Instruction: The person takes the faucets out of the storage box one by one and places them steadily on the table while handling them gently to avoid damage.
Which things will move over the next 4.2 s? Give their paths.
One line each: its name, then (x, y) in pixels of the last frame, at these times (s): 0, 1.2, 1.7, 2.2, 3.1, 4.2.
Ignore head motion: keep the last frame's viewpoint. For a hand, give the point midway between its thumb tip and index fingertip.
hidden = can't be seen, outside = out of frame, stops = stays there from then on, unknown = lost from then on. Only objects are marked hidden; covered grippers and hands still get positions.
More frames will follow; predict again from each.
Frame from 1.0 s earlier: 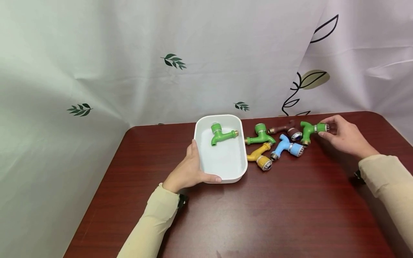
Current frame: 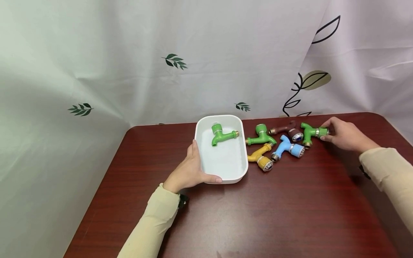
right hand: (324, 132) (315, 123) (291, 118) (271, 120) (235, 122) (216, 129)

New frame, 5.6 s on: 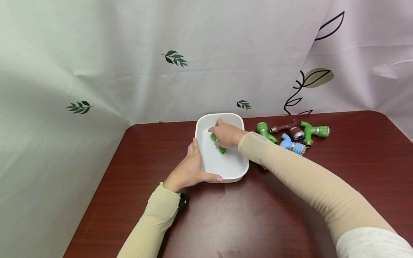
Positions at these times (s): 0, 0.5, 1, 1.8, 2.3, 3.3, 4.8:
green plastic faucet: (219, 143) (226, 150) (228, 154) (227, 152) (226, 150) (227, 143) (262, 133)
right hand: (208, 137) (212, 147) (211, 152) (208, 146) (209, 144) (223, 139) (271, 138)

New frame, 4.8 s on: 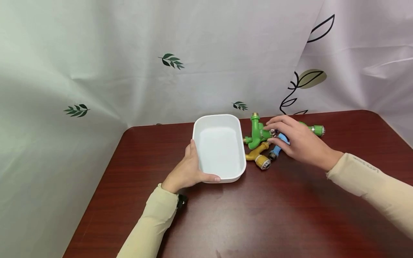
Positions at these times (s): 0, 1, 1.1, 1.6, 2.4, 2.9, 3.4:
green plastic faucet: (258, 133) (290, 139) (293, 140) (304, 144) (317, 151) (317, 154) (316, 155)
right hand: (267, 137) (299, 144) (303, 145) (319, 150) (328, 156) (331, 160) (330, 161)

